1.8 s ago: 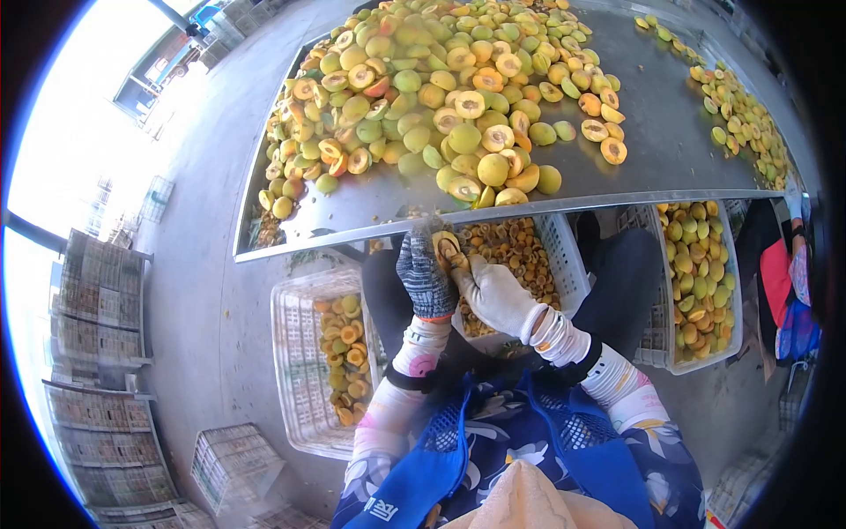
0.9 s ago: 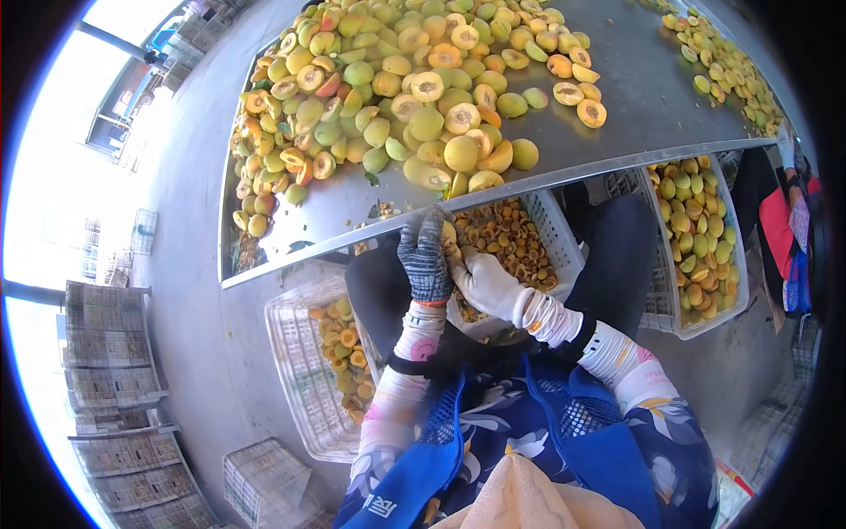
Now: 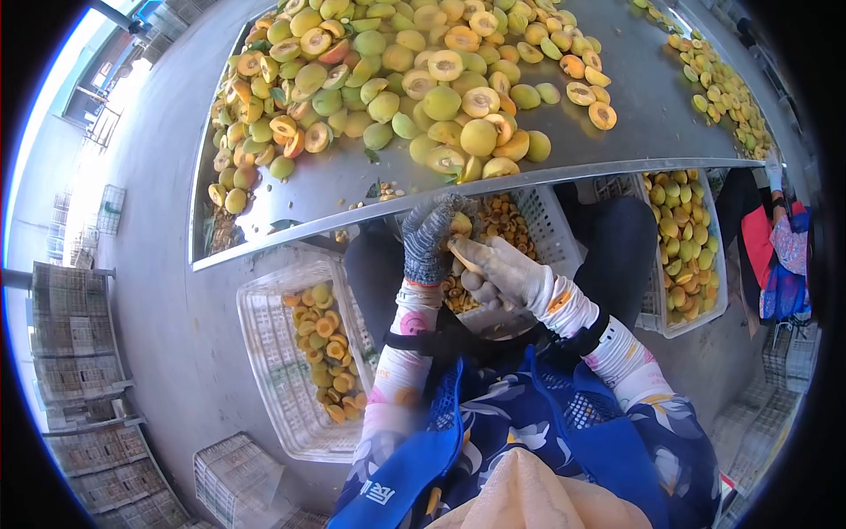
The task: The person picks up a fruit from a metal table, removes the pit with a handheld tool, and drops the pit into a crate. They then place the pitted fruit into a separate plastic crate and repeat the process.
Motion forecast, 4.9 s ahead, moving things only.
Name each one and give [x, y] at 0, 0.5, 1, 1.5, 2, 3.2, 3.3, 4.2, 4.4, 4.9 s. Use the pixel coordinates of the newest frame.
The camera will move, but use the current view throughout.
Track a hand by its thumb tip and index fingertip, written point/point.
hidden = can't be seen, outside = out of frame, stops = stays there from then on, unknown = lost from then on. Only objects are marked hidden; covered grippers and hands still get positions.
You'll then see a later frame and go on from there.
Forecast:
wooden-handled pitting tool: [461, 253] [474, 272] [457, 264] [450, 269] [465, 265] [491, 265] [490, 264] [476, 244] [473, 247] [463, 251]
yellow peach half: [459, 225] [465, 251] [451, 240] [440, 234] [370, 284] hidden hidden hidden hidden hidden
yellow-green peach half: [378, 135] [378, 135] [378, 135] [378, 135] [378, 135] hidden hidden [445, 232] stops
left hand: [460, 221]/[459, 204] [460, 237]/[470, 222] [456, 237]/[449, 218] [435, 230]/[443, 218] [322, 272]/[354, 257] [394, 144]/[373, 121] [387, 148]/[371, 122] [414, 223]/[437, 206] [449, 235]/[436, 212] [434, 228]/[434, 213]
right hand: [459, 243]/[462, 272] [473, 255]/[478, 287] [466, 246]/[459, 280] [453, 253]/[440, 288] [471, 267]/[464, 284] [487, 270]/[497, 265] [486, 269]/[495, 263] [474, 263]/[492, 254] [474, 263]/[486, 261] [461, 259]/[465, 258]

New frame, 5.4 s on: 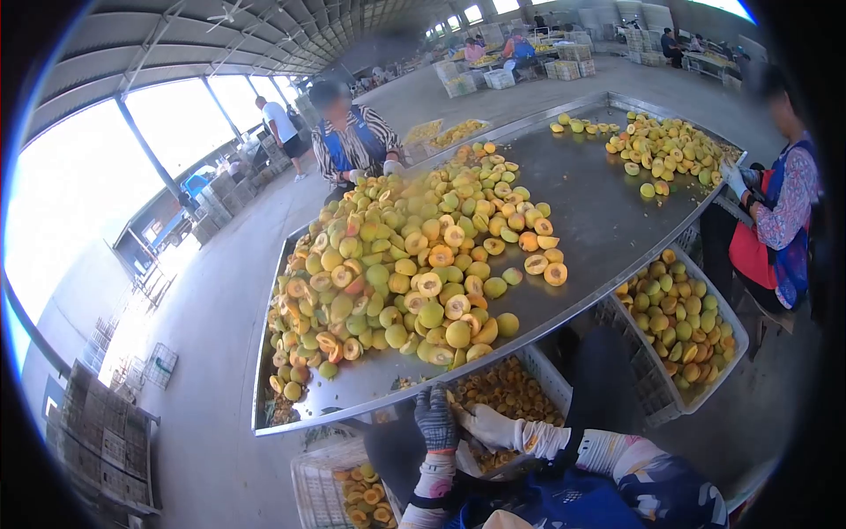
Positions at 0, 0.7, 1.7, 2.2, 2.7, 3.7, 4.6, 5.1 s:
wooden-handled pitting tool: [457, 407] [476, 416] [462, 400] [484, 391] [504, 404] [447, 366] [459, 413] [457, 421]
yellow-green peach half: [449, 398] [470, 404] [450, 382] [424, 394] [321, 482] hidden hidden hidden
yellow-green peach half: hidden hidden hidden hidden hidden [431, 385] [451, 402] [462, 409]
left hand: [443, 396]/[444, 385] [461, 400]/[460, 386] [442, 373]/[455, 369] [394, 392]/[421, 379] [326, 482]/[314, 467] [432, 398]/[417, 367] [444, 400]/[428, 386] [452, 401]/[449, 387]
right hand: [453, 412]/[457, 428] [469, 416]/[481, 433] [468, 388]/[462, 412] [480, 401]/[487, 399] [500, 413]/[511, 410] [437, 376]/[441, 379] [454, 416]/[465, 421] [455, 413]/[465, 433]

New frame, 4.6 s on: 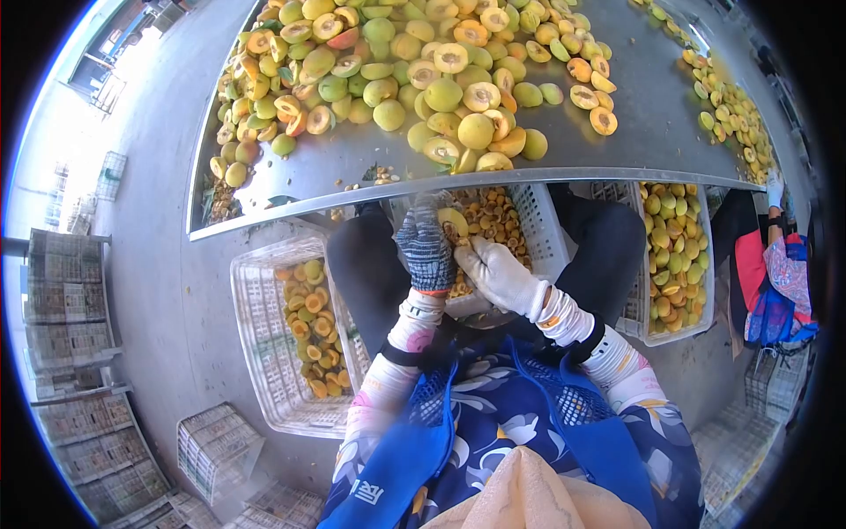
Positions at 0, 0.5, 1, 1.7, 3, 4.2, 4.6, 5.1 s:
wooden-handled pitting tool: [464, 246] [470, 266] [505, 269] [501, 270] [471, 253] [477, 269] [472, 286] [491, 255]
yellow-green peach half: [452, 225] [462, 238] [306, 266] hidden hidden hidden hidden hidden
yellow peach half: hidden hidden hidden hidden [453, 233] [475, 238] [473, 251] hidden
left hand: [442, 218]/[427, 194] [453, 223]/[453, 201] [286, 241]/[299, 232] [453, 147]/[440, 123] [437, 212]/[439, 187] [464, 220]/[474, 214] [463, 231]/[477, 231] [296, 255]/[303, 238]
right hand: [458, 251]/[466, 259] [471, 254]/[475, 286] [503, 276]/[506, 273] [499, 277]/[507, 273] [468, 265]/[487, 258] [476, 263]/[473, 292] [474, 267]/[472, 302] [486, 265]/[500, 256]

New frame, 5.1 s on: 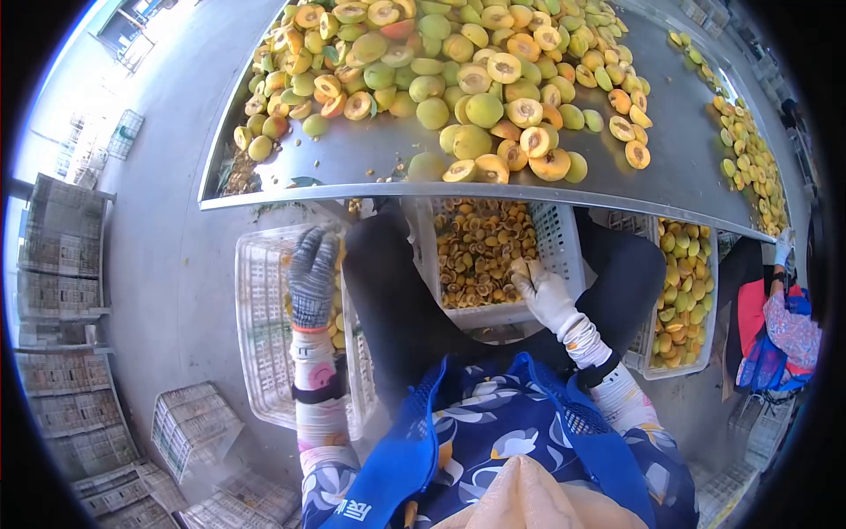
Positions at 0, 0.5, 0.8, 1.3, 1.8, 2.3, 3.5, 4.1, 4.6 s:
wooden-handled pitting tool: [520, 270] [518, 276] [531, 254] [492, 252] [499, 265] [497, 287] [531, 270] [503, 277] [543, 266]
yellow-green peach half: [426, 168] [428, 154] [432, 203] [478, 228] [486, 227] [496, 241] [387, 264] hidden hidden
left hand: [324, 241]/[333, 223] [428, 154]/[416, 141] [391, 170]/[429, 171] [467, 227]/[459, 199] [484, 226]/[484, 202] [483, 240]/[499, 214] [374, 241]/[389, 231] [418, 186]/[407, 162] [530, 240]/[537, 230]
right hand: [514, 279]/[527, 272] [517, 285]/[525, 277] [528, 271]/[529, 265] [490, 267]/[502, 263] [497, 262]/[499, 292] [500, 272]/[497, 300] [537, 272]/[520, 287] [503, 276]/[513, 277] [554, 255]/[538, 281]

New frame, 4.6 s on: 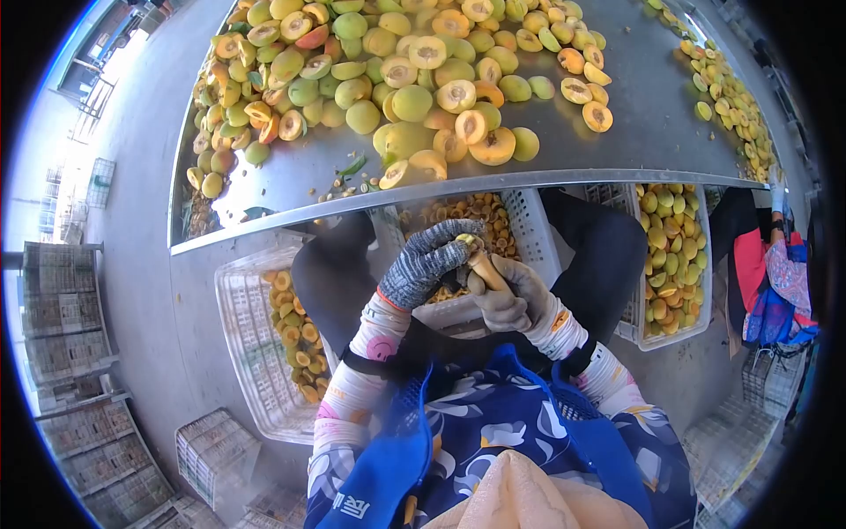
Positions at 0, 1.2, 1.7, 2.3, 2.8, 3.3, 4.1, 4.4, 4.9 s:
wooden-handled pitting tool: [485, 268] [442, 363] [467, 302] [482, 262] [448, 267] [430, 259] [427, 262] [435, 293] [461, 279]
yellow peach half: [394, 173] [394, 173] [393, 187] [392, 210] [421, 248] [419, 241] [415, 238] [431, 254] [318, 276]
left hand: [465, 244]/[476, 229] [365, 189]/[355, 177] [405, 172]/[380, 161] [360, 193]/[388, 185] [418, 243]/[404, 219] [399, 235]/[394, 216] [409, 231]/[405, 208] [431, 244]/[437, 228] [292, 255]/[315, 241]
right hand: [498, 253]/[479, 287] [464, 376]/[463, 345] outside/[489, 514] [483, 279]/[489, 283] [445, 281]/[461, 279] [434, 281]/[447, 275] [427, 270]/[425, 281] [442, 280]/[432, 310] [477, 276]/[468, 291]

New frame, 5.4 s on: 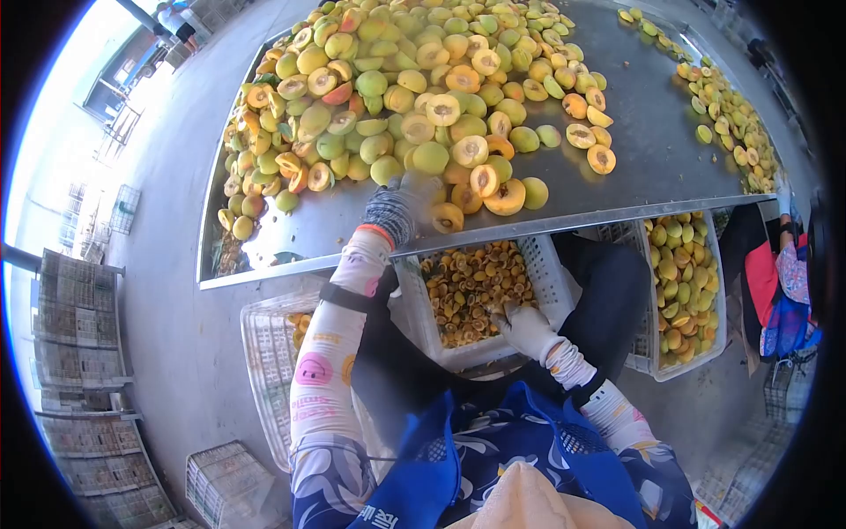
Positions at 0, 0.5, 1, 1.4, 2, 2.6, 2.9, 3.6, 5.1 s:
wooden-handled pitting tool: [500, 313] [499, 294] [450, 309] [446, 313] [471, 346] [464, 349] [476, 315] [518, 313] [469, 322]
large yellow-orange peach half: [420, 189] [379, 271] [432, 298] [434, 302] [458, 319] [449, 320] [292, 352] hidden hidden
yellow-green peach half: hidden [391, 204] [391, 204] [391, 204] [391, 204] [391, 204] [391, 204] [366, 221] [444, 313]
left hand: [418, 223]/[424, 183] [341, 252]/[384, 250] [424, 297]/[417, 275] [411, 287]/[420, 269] [466, 308]/[471, 290] [432, 300]/[441, 284] [275, 336]/[289, 318] [363, 209]/[371, 203] [434, 302]/[441, 284]
right hand: [493, 314]/[505, 313] [495, 308]/[500, 312] [448, 325]/[464, 321] [448, 322]/[449, 336] [477, 328]/[472, 361] [478, 330]/[466, 368] [478, 319]/[478, 331] [512, 318]/[520, 316] [466, 334]/[479, 331]

